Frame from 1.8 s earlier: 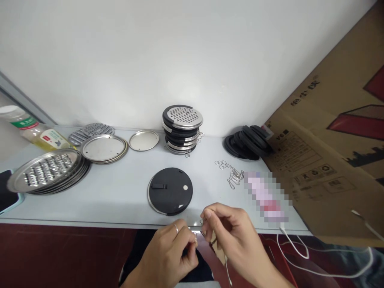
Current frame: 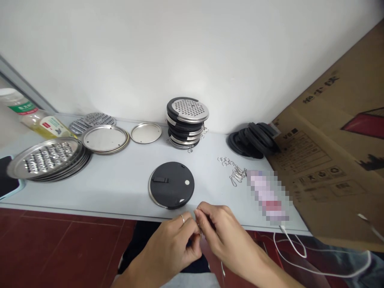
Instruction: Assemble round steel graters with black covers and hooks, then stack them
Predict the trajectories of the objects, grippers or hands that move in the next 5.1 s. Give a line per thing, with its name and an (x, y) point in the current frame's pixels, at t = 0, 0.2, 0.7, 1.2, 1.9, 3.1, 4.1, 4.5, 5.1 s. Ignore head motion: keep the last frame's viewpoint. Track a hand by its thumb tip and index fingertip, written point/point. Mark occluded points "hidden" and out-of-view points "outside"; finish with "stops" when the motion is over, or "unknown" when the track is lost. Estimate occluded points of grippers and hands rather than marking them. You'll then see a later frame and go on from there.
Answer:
round steel grater with black cover: (172, 185) (172, 185) (172, 185) (172, 185) (172, 185) (172, 185) (172, 185) (168, 186) (174, 195)
small metal wire hook: (197, 225) (197, 221) (193, 215) (190, 216) (191, 255) (185, 228) (165, 205) (147, 181) (157, 180)
left hand: (188, 231)/(195, 241) (189, 222)/(191, 235) (186, 218)/(194, 221) (189, 221)/(194, 228) (191, 253)/(185, 262) (176, 230)/(178, 231) (157, 209)/(161, 211) (145, 185)/(147, 181) (154, 185)/(158, 179)
right hand: (196, 212)/(204, 229) (198, 213)/(202, 230) (201, 225)/(192, 219) (199, 228)/(192, 224) (201, 245)/(191, 258) (185, 228)/(181, 231) (166, 198)/(168, 201) (163, 203)/(169, 166) (161, 216)/(181, 178)

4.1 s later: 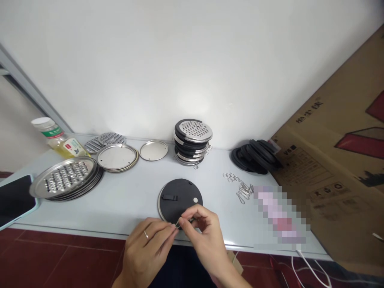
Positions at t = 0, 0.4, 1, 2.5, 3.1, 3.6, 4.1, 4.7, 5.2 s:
round steel grater with black cover: (180, 200) (178, 204) (183, 213) (185, 216) (186, 218) (185, 219) (186, 219) (186, 222) (186, 223)
small metal wire hook: (178, 224) (158, 199) (167, 198) (168, 200) (168, 199) (167, 200) stops
left hand: (170, 229)/(175, 230) (156, 204)/(158, 199) (165, 203)/(168, 197) (166, 205)/(168, 201) (165, 204)/(169, 202) (165, 205)/(169, 206) (165, 206)/(168, 206) stops
right hand: (179, 217)/(181, 220) (174, 222)/(178, 184) (171, 237)/(190, 195) (165, 241)/(168, 194) (164, 238)/(167, 196) (165, 239)/(167, 195) (164, 240)/(166, 196) (164, 234)/(166, 199) (167, 196)/(167, 198)

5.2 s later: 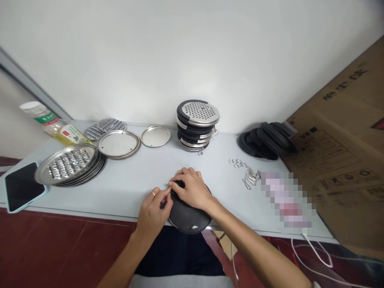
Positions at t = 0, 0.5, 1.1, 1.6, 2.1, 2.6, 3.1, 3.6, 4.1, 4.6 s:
small metal wire hook: (170, 189) (170, 189) (172, 183) (173, 181) (173, 181) hidden hidden hidden hidden hidden
left hand: (168, 194)/(172, 192) (168, 193)/(171, 192) (168, 194)/(173, 184) (167, 193)/(173, 185) (167, 193)/(173, 182) (165, 194)/(172, 183) (161, 196)/(172, 183) (164, 191)/(171, 188) (165, 187)/(172, 188) (167, 188)/(173, 181)
right hand: (170, 182)/(170, 184) (169, 182)/(170, 183) (177, 235)/(178, 179) (172, 233)/(180, 179) (172, 232)/(179, 180) (172, 230)/(179, 181) (171, 231)/(179, 181) (170, 231)/(180, 181) stops

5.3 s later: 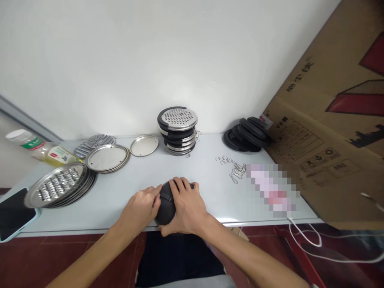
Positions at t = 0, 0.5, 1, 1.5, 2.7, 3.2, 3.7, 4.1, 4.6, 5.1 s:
left hand: (157, 195)/(162, 187) (156, 195)/(160, 185) (155, 197)/(160, 185) (156, 196)/(162, 188) (156, 194)/(162, 192) (157, 194)/(160, 198) (155, 196)/(157, 202) (156, 197)/(161, 198) (156, 198)/(161, 193) (155, 200)/(162, 190)
right hand: (161, 233)/(168, 187) (161, 232)/(168, 187) (161, 231)/(168, 187) (161, 233)/(168, 186) (158, 232)/(161, 185) (155, 232)/(161, 193) (155, 217)/(160, 195) (154, 216)/(161, 196) stops

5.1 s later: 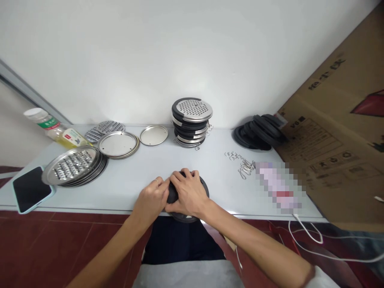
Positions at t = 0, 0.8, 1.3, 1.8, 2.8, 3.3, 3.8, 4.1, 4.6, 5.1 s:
round steel grater with black cover: (187, 197) (186, 197) (184, 197) (185, 196) (178, 194) stops
small metal wire hook: (168, 180) (168, 175) (176, 179) (198, 158) (174, 168) stops
left hand: (165, 187)/(172, 179) (164, 179)/(167, 177) (176, 188)/(182, 189) (200, 221)/(204, 202) (170, 169)/(172, 170) (169, 169)/(171, 171) (168, 170)/(171, 172) (168, 171)/(171, 172) (168, 172)/(172, 173) (166, 174)/(170, 173)
right hand: (165, 205)/(173, 186) (171, 182)/(173, 182) (175, 179)/(174, 186) (200, 161)/(197, 163) (180, 168)/(172, 173) (180, 170)/(175, 175) (181, 171)/(176, 176) (181, 171)/(177, 177) (185, 173)/(179, 177) (185, 173)/(179, 177)

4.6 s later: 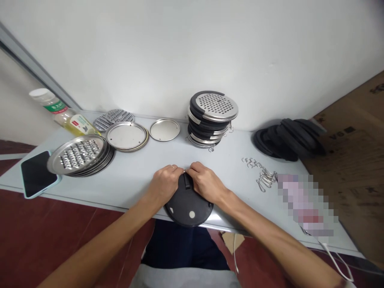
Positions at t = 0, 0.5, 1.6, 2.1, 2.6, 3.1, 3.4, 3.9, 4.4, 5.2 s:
round steel grater with black cover: (188, 199) (189, 199) (189, 197) (191, 197) (191, 197) (190, 196) (191, 195) (192, 194) (191, 193) (223, 168)
small metal wire hook: (184, 170) (185, 170) (188, 169) (189, 169) (189, 169) (190, 169) (192, 168) (195, 167) (201, 164) hidden
left hand: (178, 172)/(182, 175) (175, 175)/(180, 174) (180, 171)/(182, 172) (189, 184)/(189, 167) (191, 187)/(190, 168) (193, 188)/(192, 170) (192, 186)/(193, 169) (192, 184)/(195, 167) (190, 219)/(194, 187) (207, 151)/(202, 139)
right hand: (197, 176)/(189, 180) (197, 176)/(189, 180) (196, 173)/(188, 176) (195, 172)/(190, 176) (197, 173)/(193, 178) (198, 174)/(192, 177) (197, 172)/(192, 176) (200, 169)/(194, 172) (208, 157)/(202, 154) (246, 168)/(237, 171)

